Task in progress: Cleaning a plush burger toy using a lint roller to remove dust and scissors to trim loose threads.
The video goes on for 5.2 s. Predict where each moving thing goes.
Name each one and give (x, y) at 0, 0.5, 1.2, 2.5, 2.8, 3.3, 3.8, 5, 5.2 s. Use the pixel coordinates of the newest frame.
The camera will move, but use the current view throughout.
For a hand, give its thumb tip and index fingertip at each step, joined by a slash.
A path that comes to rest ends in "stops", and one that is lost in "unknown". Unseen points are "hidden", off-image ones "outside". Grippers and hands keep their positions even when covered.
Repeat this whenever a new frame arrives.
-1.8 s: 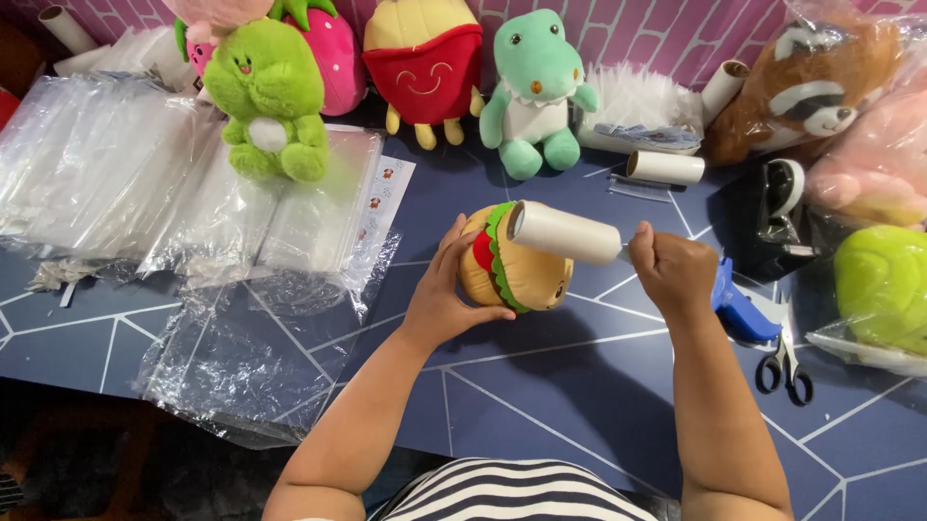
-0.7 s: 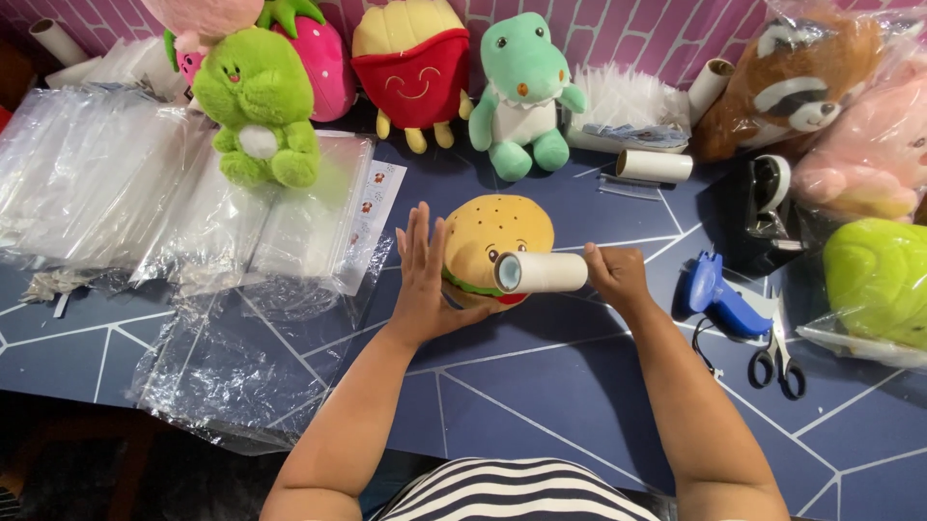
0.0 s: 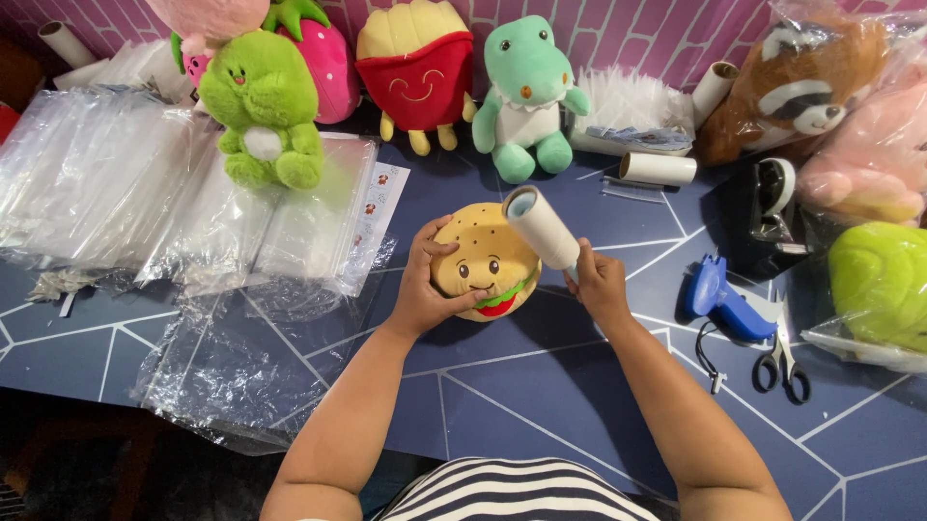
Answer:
plush burger toy: (485, 260) (475, 253) (484, 264) (493, 271) (491, 269) (503, 277) (504, 276) (520, 287) (531, 295)
lint roller with light blue handle: (545, 230) (514, 274) (543, 243) (549, 218) (550, 238) (559, 228) (555, 255) (548, 291) (558, 233)
left hand: (486, 296)/(453, 251) (462, 277)/(434, 241) (468, 279)/(439, 245) (492, 326)/(422, 216) (485, 326)/(438, 221) (492, 340)/(458, 233) (497, 333)/(460, 231) (519, 342)/(485, 246) (530, 350)/(480, 249)
right hand: (584, 241)/(571, 288) (571, 255)/(569, 291) (597, 244)/(582, 280) (593, 234)/(585, 278) (600, 237)/(602, 275) (615, 230)/(619, 267) (615, 235)/(624, 275) (611, 247)/(639, 286) (637, 226)/(652, 273)

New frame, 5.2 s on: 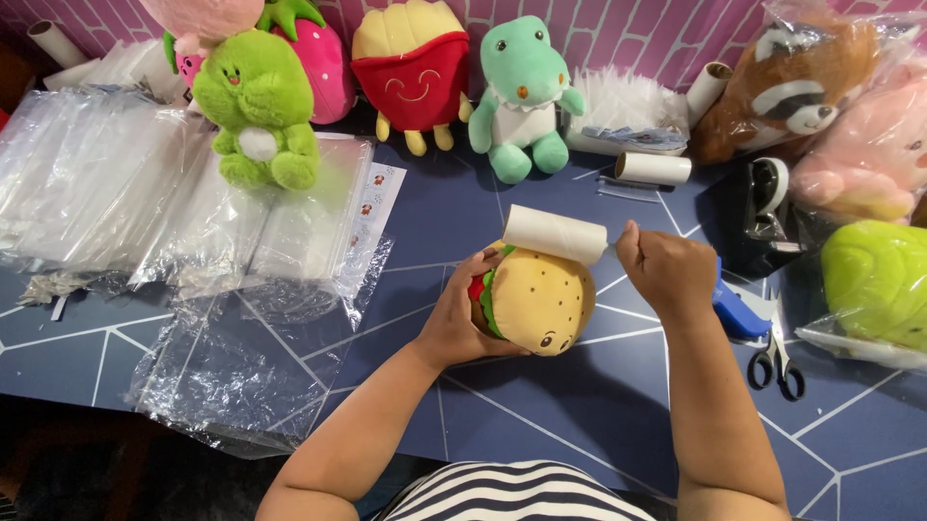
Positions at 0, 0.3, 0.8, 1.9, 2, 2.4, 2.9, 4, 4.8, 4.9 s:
plush burger toy: (533, 297) (528, 285) (525, 284) (507, 261) (503, 258) (505, 258) (490, 258) stops
lint roller with light blue handle: (558, 234) (544, 306) (536, 311) (522, 318) (527, 294) (546, 290) (544, 275) (515, 285) (540, 263) (543, 254)
left hand: (532, 352)/(482, 251) (528, 344)/(476, 247) (523, 336)/(477, 245) (502, 321)/(463, 232) (504, 314)/(461, 223) (505, 319)/(460, 229) (500, 311)/(458, 241) (478, 289)/(437, 244) (487, 298)/(450, 239) (494, 291)/(447, 233)
right hand: (637, 227)/(652, 273) (611, 253)/(642, 293) (601, 261)/(634, 296) (581, 260)/(611, 294) (591, 251)/(614, 287) (593, 249)/(601, 286) (589, 249)/(588, 289) (562, 261)/(564, 302) (578, 248)/(573, 295) (579, 245)/(573, 295)

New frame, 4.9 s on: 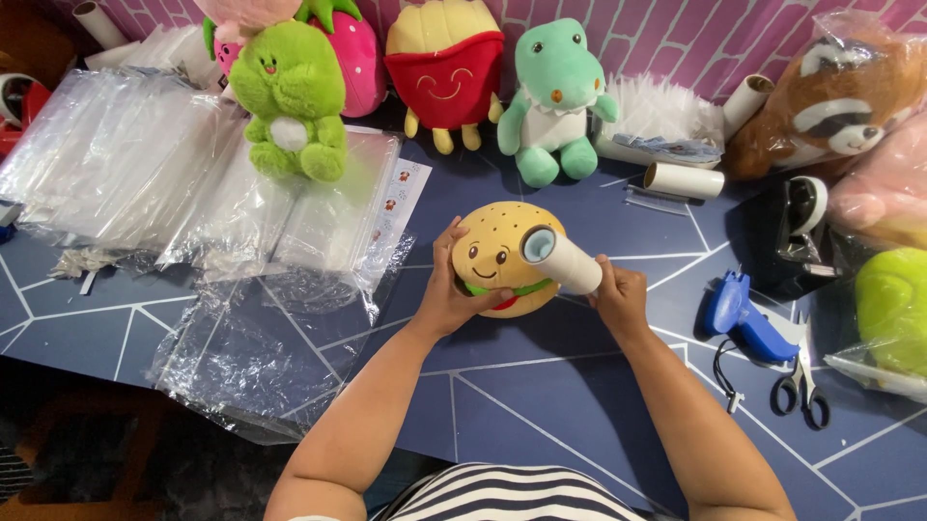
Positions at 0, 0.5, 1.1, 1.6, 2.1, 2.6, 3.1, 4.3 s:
plush burger toy: (508, 259) (522, 271) (558, 300) (571, 316) (560, 304) (561, 306) (558, 299) (526, 266)
lint roller with light blue handle: (565, 260) (579, 222) (598, 252) (606, 254) (600, 269) (585, 273) (572, 269) (552, 302)
left hand: (515, 294)/(471, 233) (516, 323)/(476, 223) (542, 352)/(530, 264) (552, 366)/(534, 285) (542, 353)/(530, 275) (551, 351)/(532, 282) (552, 342)/(527, 269) (527, 320)/(496, 243)
right hand: (603, 254)/(593, 303) (615, 248)/(603, 291) (663, 248)/(665, 292) (679, 255)/(708, 305) (676, 256)/(700, 305) (668, 257)/(688, 302) (650, 254)/(673, 302) (603, 262)/(602, 303)

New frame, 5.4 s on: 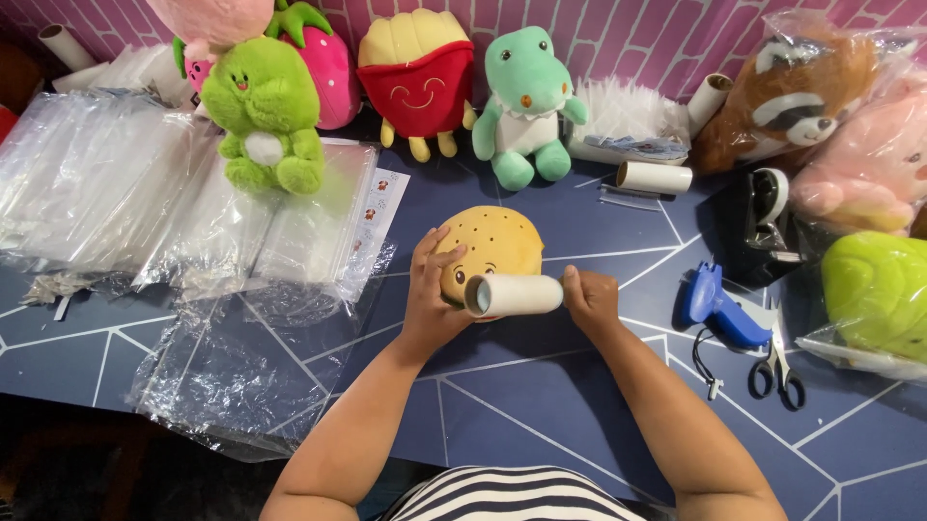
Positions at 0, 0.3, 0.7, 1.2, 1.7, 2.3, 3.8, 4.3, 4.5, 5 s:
plush burger toy: (488, 259) (483, 261) (476, 254) (487, 264) (503, 269) (504, 269) (534, 291) (529, 284) (524, 274) (506, 256)
lint roller with light blue handle: (517, 295) (540, 235) (503, 282) (548, 219) (557, 220) (561, 240) (542, 231) (524, 293) (526, 297) (534, 289)
left hand: (496, 301)/(465, 249) (481, 292)/(452, 246) (469, 277)/(439, 239) (485, 297)/(460, 250) (508, 314)/(491, 261) (515, 310)/(510, 265) (528, 339)/(487, 263) (524, 333)/(483, 262) (524, 328)/(475, 255) (498, 291)/(455, 251)
right hand: (571, 263)/(570, 303) (579, 251)/(566, 300) (561, 262)/(556, 306) (581, 247)/(567, 288) (597, 238)/(588, 282) (603, 239)/(593, 278) (612, 206)/(643, 247) (588, 250)/(626, 280) (591, 254)/(626, 284) (596, 261)/(606, 296)

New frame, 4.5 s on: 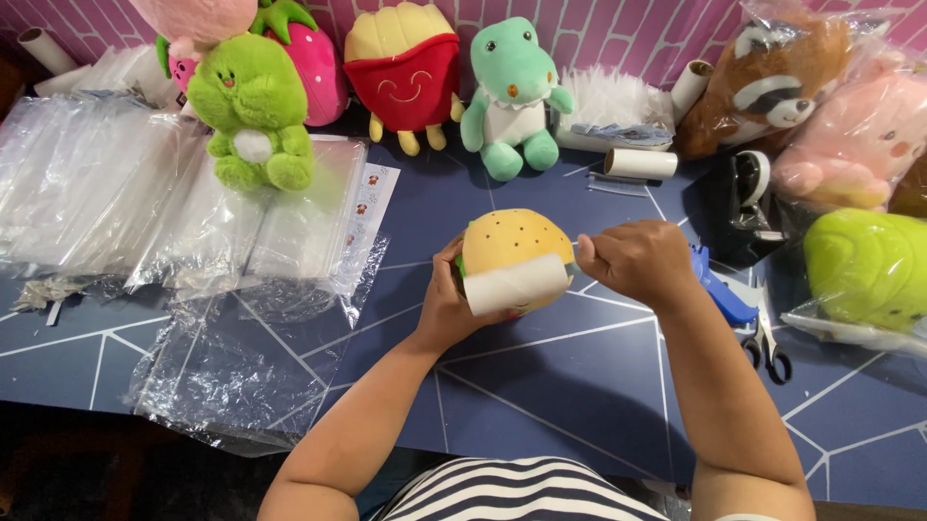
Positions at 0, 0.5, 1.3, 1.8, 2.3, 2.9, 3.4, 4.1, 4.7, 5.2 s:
plush burger toy: (516, 262) (497, 246) (497, 252) (503, 258) (511, 261) (539, 287) (553, 296) (511, 254) (492, 244) (486, 244)
lint roller with light blue handle: (519, 284) (526, 277) (557, 208) (559, 218) (562, 224) (570, 254) (561, 240) (522, 298) (527, 275) (545, 238)
left hand: (518, 314)/(467, 245) (490, 280)/(447, 243) (504, 293)/(445, 224) (508, 300)/(456, 227) (508, 311)/(460, 232) (530, 336)/(502, 266) (539, 335)/(510, 285) (507, 303)/(449, 229) (490, 280)/(440, 216) (496, 288)/(437, 217)
right hand: (580, 239)/(616, 267) (586, 247)/(597, 282) (597, 232)/(583, 278) (611, 227)/(602, 267) (610, 232)/(598, 269) (639, 225)/(661, 265) (646, 226)/(659, 265) (588, 254)/(613, 287) (590, 246)/(598, 282) (591, 237)/(575, 280)

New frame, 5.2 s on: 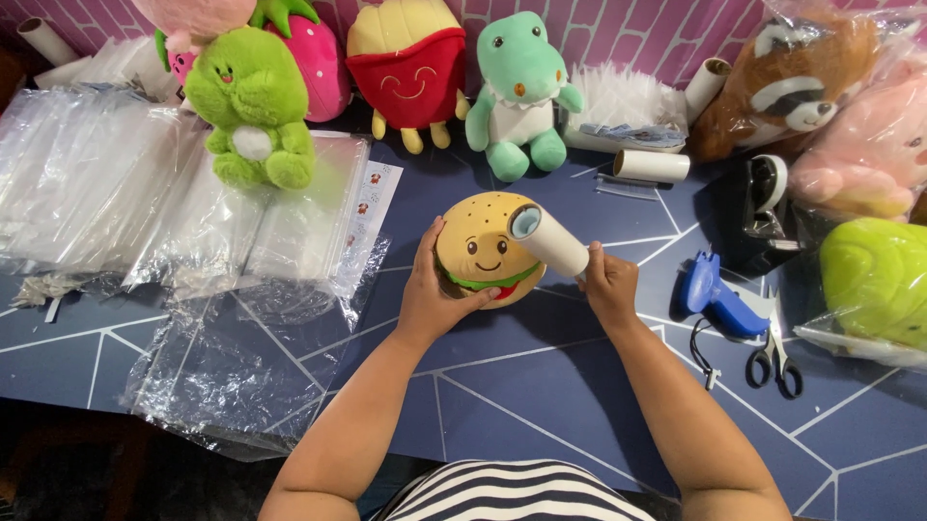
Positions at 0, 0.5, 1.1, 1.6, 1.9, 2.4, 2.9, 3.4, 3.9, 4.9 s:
plush burger toy: (490, 249) (485, 247) (505, 257) (505, 259) (505, 259) (505, 259) (508, 258) (475, 239) (476, 234) (474, 218)
lint roller with light blue handle: (550, 242) (550, 223) (587, 193) (622, 180) (615, 184) (622, 183) (592, 201) (533, 235) (519, 243) (549, 207)
left hand: (499, 295)/(439, 221) (487, 285)/(441, 221) (512, 314)/(475, 239) (424, 243)/(422, 214) (450, 260)/(445, 212) (452, 249)/(433, 208) (510, 327)/(481, 232) (470, 258)/(434, 214) (461, 250)/(429, 210) (448, 255)/(413, 204)
right hand: (598, 243)/(580, 285) (583, 244)/(564, 289) (614, 233)/(580, 272) (614, 234)/(603, 250) (610, 233)/(598, 242) (614, 233)/(621, 239) (594, 254)/(588, 255) (559, 270)/(561, 250) (550, 271)/(547, 253) (572, 249)/(563, 246)

